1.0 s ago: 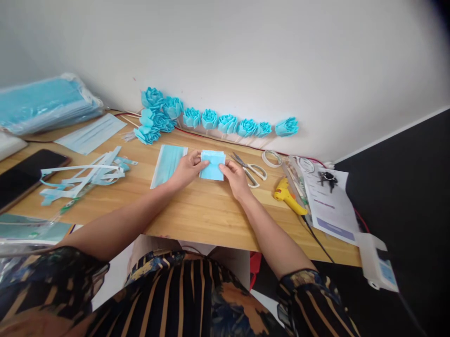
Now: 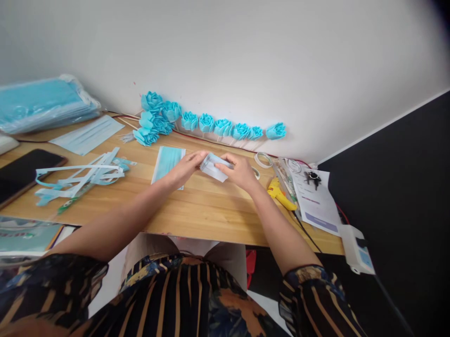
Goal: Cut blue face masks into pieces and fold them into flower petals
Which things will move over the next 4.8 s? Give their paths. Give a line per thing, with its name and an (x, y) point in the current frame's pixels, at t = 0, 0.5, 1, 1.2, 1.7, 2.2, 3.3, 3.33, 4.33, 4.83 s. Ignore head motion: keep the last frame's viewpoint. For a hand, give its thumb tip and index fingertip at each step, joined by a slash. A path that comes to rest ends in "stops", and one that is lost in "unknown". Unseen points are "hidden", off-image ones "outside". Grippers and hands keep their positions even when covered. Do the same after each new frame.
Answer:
left hand: (209, 154)/(213, 158) (211, 167)/(207, 167) (210, 173)/(210, 169) (210, 170)/(209, 169) (211, 176)/(211, 166) (209, 172)/(209, 164) (210, 170)/(209, 166) (210, 170)/(209, 167) (214, 170)/(210, 154) (217, 183)/(220, 180)
right hand: (216, 165)/(216, 164) (215, 169)/(215, 162) (217, 176)/(214, 162) (218, 173)/(216, 167) (215, 174)/(214, 163) (215, 173)/(215, 162) (214, 176)/(217, 157) (214, 176)/(216, 158) (221, 166)/(222, 172) (229, 166)/(225, 158)

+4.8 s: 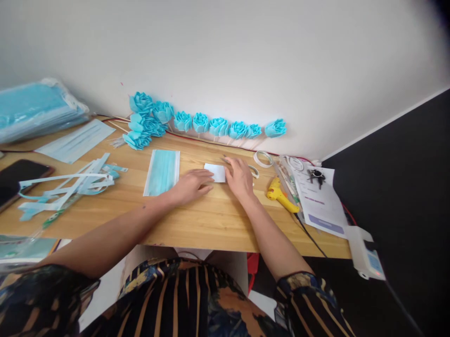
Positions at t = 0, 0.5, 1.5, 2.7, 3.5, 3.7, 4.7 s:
blue and white face mask: (162, 172) (162, 172) (163, 174) (198, 162) (190, 171) (192, 167) (187, 167)
left hand: (212, 187)/(216, 183) (199, 158)/(204, 156) (154, 134)/(161, 129) (194, 154)/(196, 149) (201, 163)/(211, 178) (193, 152)/(203, 161) (196, 160)/(193, 158)
right hand: (226, 168)/(222, 160) (230, 162)/(231, 152) (176, 167)/(176, 168) (213, 162)/(209, 156) (211, 163)/(212, 160) (216, 160)/(217, 153) (236, 155)/(232, 148)

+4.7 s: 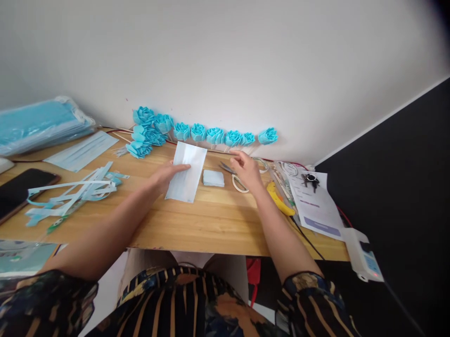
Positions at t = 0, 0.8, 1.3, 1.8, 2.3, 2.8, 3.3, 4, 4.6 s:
blue and white face mask: (186, 172) (190, 167) (184, 174) (194, 192) (202, 167) (199, 172) (198, 170) (184, 170) (190, 186)
white-handled scissors: (236, 176) (252, 171) (225, 162) (223, 168) (236, 162) (232, 163) (234, 164) (217, 172) (224, 167)
left hand: (193, 166)/(191, 165) (197, 159)/(192, 161) (192, 166)/(188, 167) (204, 190)/(203, 190) (183, 153)/(185, 160) (182, 152)/(179, 160) (180, 151)/(193, 152) (188, 160)/(189, 160) (199, 178)/(196, 181)
right hand: (231, 161)/(228, 155) (242, 173)/(236, 161) (213, 165)/(218, 158) (209, 175)/(215, 164) (224, 165)/(229, 158) (220, 167)/(226, 159) (222, 165)/(226, 160) (205, 176)/(207, 169) (211, 174)/(216, 164)

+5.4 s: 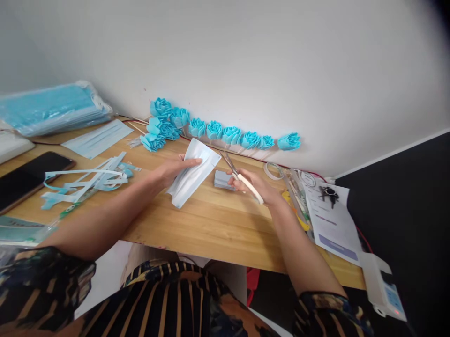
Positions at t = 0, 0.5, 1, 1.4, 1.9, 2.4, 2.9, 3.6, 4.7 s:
blue and white face mask: (194, 172) (195, 178) (195, 180) (196, 180) (196, 180) (194, 181) (193, 183) (193, 186) (193, 187)
white-handled scissors: (238, 174) (233, 183) (232, 184) (231, 185) (232, 184) (232, 183) (229, 185) stops
left hand: (204, 162)/(200, 167) (206, 169)/(201, 174) (208, 171)/(203, 176) (207, 172)/(202, 177) (207, 171)/(202, 176) (206, 169)/(203, 175) (208, 172)/(206, 174) (210, 176)/(206, 179) (210, 178)/(208, 180)
right hand: (232, 182)/(227, 176) (228, 192)/(220, 183) (226, 193)/(221, 185) (225, 194)/(219, 185) (226, 193)/(220, 185) (229, 192)/(222, 186) (224, 195)/(218, 188) (221, 197)/(222, 195) (220, 195)/(221, 193)

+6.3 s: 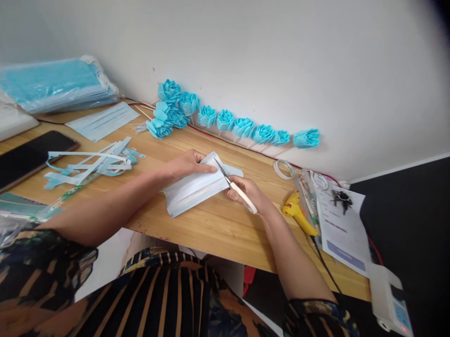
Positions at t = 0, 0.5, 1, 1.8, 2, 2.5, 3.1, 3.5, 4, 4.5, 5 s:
blue and white face mask: (196, 184) (195, 186) (195, 186) (196, 187) (197, 188) (197, 189) (196, 191) (196, 191) (216, 171) (208, 150) (205, 143)
white-handled scissors: (231, 183) (231, 183) (230, 183) (232, 181) (232, 182) (231, 182) (229, 183) (229, 183) (248, 172) (247, 169) (238, 172)
left hand: (220, 172)/(215, 175) (221, 173)/(214, 177) (220, 174)/(216, 176) (217, 163)/(213, 171) (218, 165)/(213, 175) (220, 166)/(215, 175) (220, 168)/(212, 177) (218, 168)/(213, 177) (215, 173)/(214, 172) (196, 137)/(195, 134) (214, 152)/(225, 145)
right hand: (225, 193)/(227, 190) (223, 193)/(226, 191) (222, 193)/(226, 193) (224, 191)/(228, 189) (224, 191)/(225, 189) (224, 193)/(222, 186) (221, 191)/(221, 189) (221, 191)/(217, 187) (240, 175)/(240, 179) (240, 171)/(234, 172) (235, 173)/(225, 175)

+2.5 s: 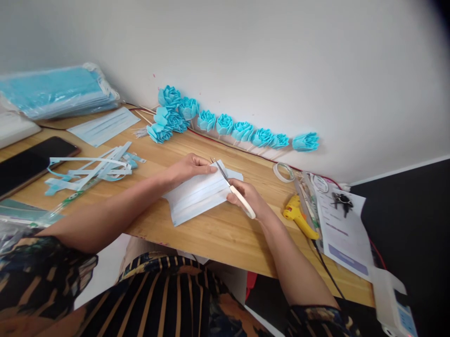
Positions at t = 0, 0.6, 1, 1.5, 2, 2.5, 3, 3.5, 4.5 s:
blue and white face mask: (197, 194) (196, 196) (196, 196) (216, 176) (208, 155) (205, 148) (198, 138) (195, 131) (225, 153)
white-handled scissors: (231, 186) (229, 187) (229, 187) (248, 177) (246, 173) (238, 177) (231, 181) (261, 175) (256, 176)
left hand: (219, 171)/(215, 179) (220, 173)/(212, 182) (218, 173)/(213, 181) (215, 178)/(214, 177) (196, 141)/(195, 139) (214, 157)/(224, 150) (211, 155)/(210, 149) (210, 151)/(209, 144) (214, 160)/(216, 157)
right hand: (223, 197)/(222, 190) (221, 196)/(221, 193) (221, 196)/(217, 191) (240, 180)/(239, 183) (240, 175)/(234, 176) (234, 178)/(225, 179) (225, 185)/(219, 183) (247, 181)/(247, 168) (243, 176)/(246, 167)

